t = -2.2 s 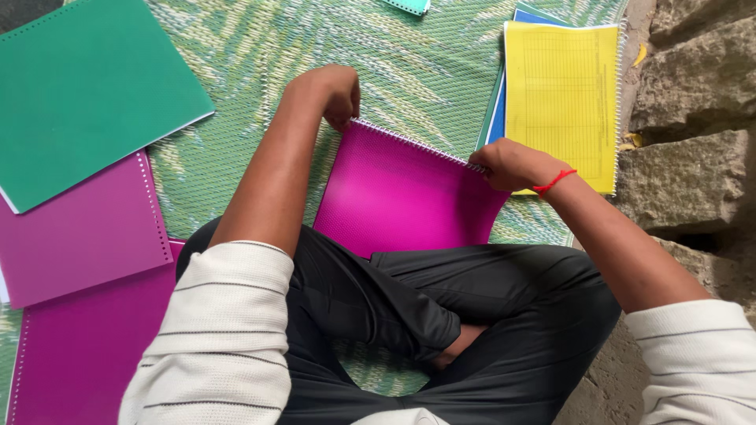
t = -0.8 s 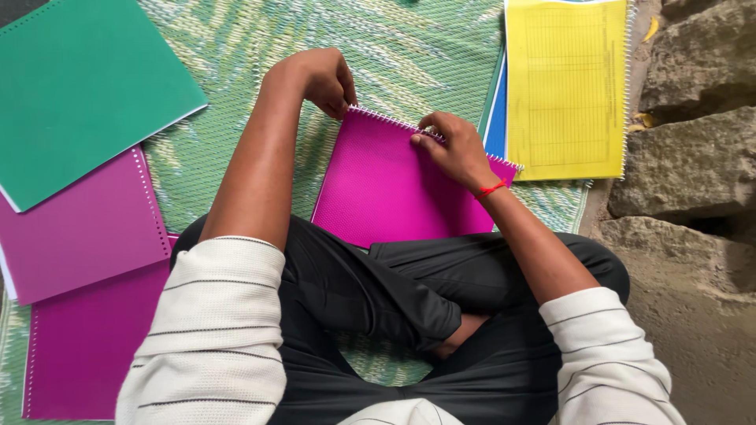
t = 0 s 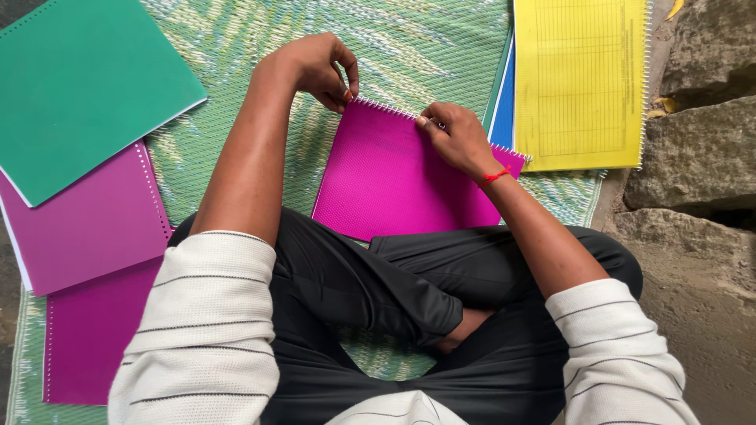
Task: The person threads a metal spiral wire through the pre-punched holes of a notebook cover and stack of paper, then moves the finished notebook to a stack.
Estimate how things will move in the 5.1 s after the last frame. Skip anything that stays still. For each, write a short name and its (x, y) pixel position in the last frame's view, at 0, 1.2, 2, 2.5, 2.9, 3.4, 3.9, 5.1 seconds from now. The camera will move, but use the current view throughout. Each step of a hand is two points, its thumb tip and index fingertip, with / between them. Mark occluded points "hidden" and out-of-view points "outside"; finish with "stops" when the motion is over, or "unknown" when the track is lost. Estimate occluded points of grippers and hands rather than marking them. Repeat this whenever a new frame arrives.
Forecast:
left hand: (347, 97)/(354, 94) (349, 91)/(354, 88) (347, 83)/(353, 85) (345, 95)/(354, 88) (352, 95)/(366, 78) (338, 88)/(349, 80) (386, 109)/(399, 109) (376, 120)/(387, 104)
right hand: (418, 121)/(427, 122) (378, 134)/(360, 95) (374, 121)/(370, 86) (394, 108)/(398, 109) (453, 127)/(447, 122) (455, 116)/(452, 112) (434, 123)/(432, 112) (417, 127)/(420, 111)

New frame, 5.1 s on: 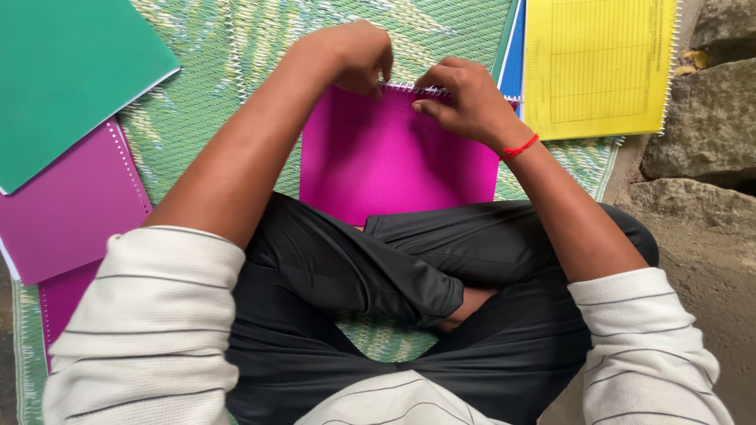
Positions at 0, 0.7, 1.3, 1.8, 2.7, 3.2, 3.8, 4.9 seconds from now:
magenta spiral notebook: (402, 153) (400, 156) (398, 150) (408, 113) outside (391, 20) (392, 15) (556, 37)
left hand: (372, 99)/(385, 82) (352, 95)/(370, 85) (354, 80)/(374, 70) (334, 32)/(356, 21) outside outside outside (330, 28)/outside
right hand: (416, 106)/(419, 88) (498, 18)/(506, 12) (481, 112)/(484, 101) (515, 79)/(502, 49) outside (478, 3)/outside (505, 40)/outside (589, 90)/(607, 70)

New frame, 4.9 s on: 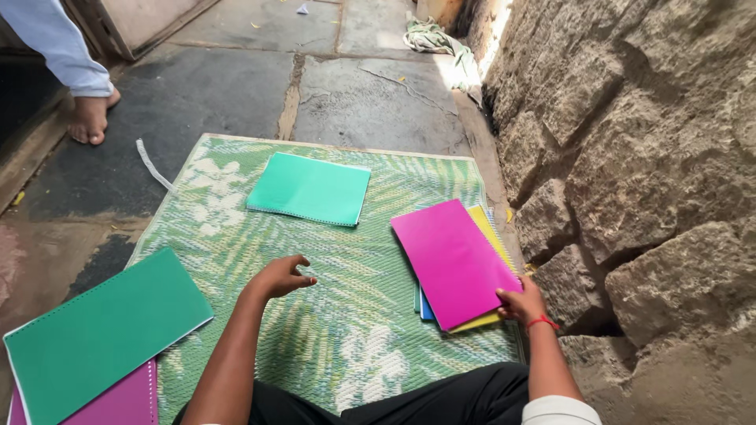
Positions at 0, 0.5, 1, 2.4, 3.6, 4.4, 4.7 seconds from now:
magenta spiral notebook: (456, 263) (486, 296) stops
paper stack with translucent green cover: (310, 189) (310, 189) (310, 189) (329, 289) (375, 274) (382, 284) (380, 292)
left hand: (317, 280)/(306, 260) (320, 254)/(317, 239) (334, 257)/(331, 250) (352, 270)/(345, 265) (319, 276)/(315, 254) (334, 287)/(334, 278) (333, 297)/(331, 284)
right hand: (497, 289)/(504, 275) (449, 248)/(444, 246) (350, 223)/(366, 210) (397, 308)/(397, 293) (441, 286)/(436, 275) (427, 303)/(428, 293) (423, 306)/(425, 293)

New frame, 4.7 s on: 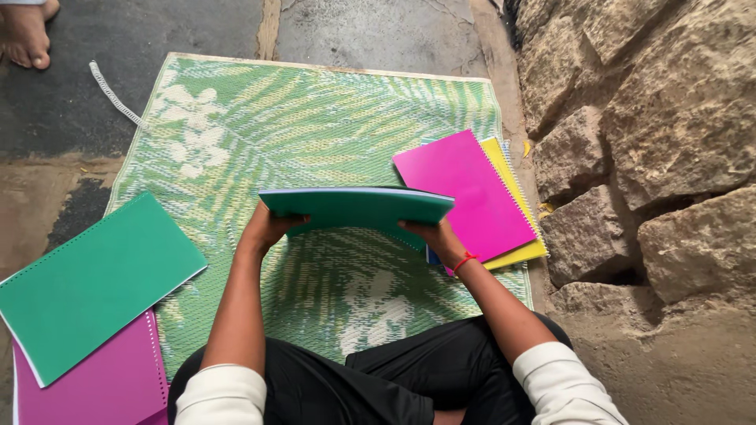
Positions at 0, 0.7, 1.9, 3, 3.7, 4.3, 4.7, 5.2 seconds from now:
paper stack with translucent green cover: (354, 210) (348, 198) (368, 164) (408, 149) (377, 184) (394, 193) (386, 185) (379, 185)
left hand: (306, 218)/(303, 204) (298, 229)/(296, 224) (318, 215)/(314, 218) (316, 167)/(295, 152) (340, 189)/(337, 181) (363, 206)/(358, 198) (364, 208)/(358, 196) (361, 208)/(356, 204)
right hand: (404, 225)/(406, 211) (398, 234)/(400, 228) (437, 181)/(431, 192) (432, 194)/(427, 190) (413, 212)/(412, 195) (408, 211)/(415, 196) (404, 212)/(410, 201) (402, 215)/(407, 209)

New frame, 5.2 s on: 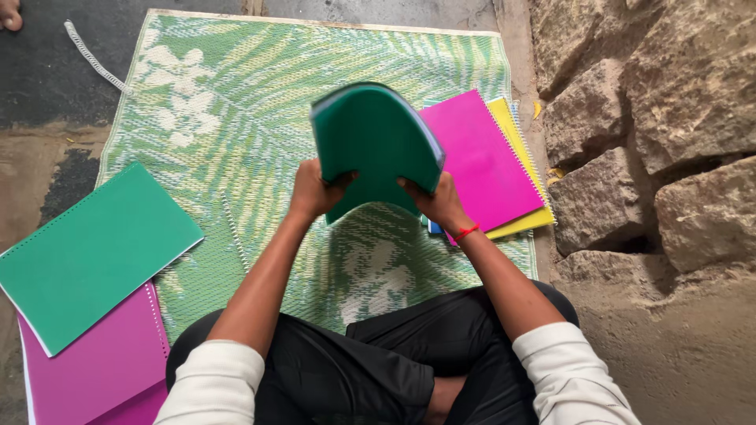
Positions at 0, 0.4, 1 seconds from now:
paper stack with translucent green cover: (373, 149) (395, 133) (291, 79)
left hand: (357, 174)/(352, 170) (355, 169)/(343, 170) (304, 121)/(292, 111)
right hand: (401, 181)/(406, 175) (406, 173)/(409, 168) (494, 122)/(426, 125)

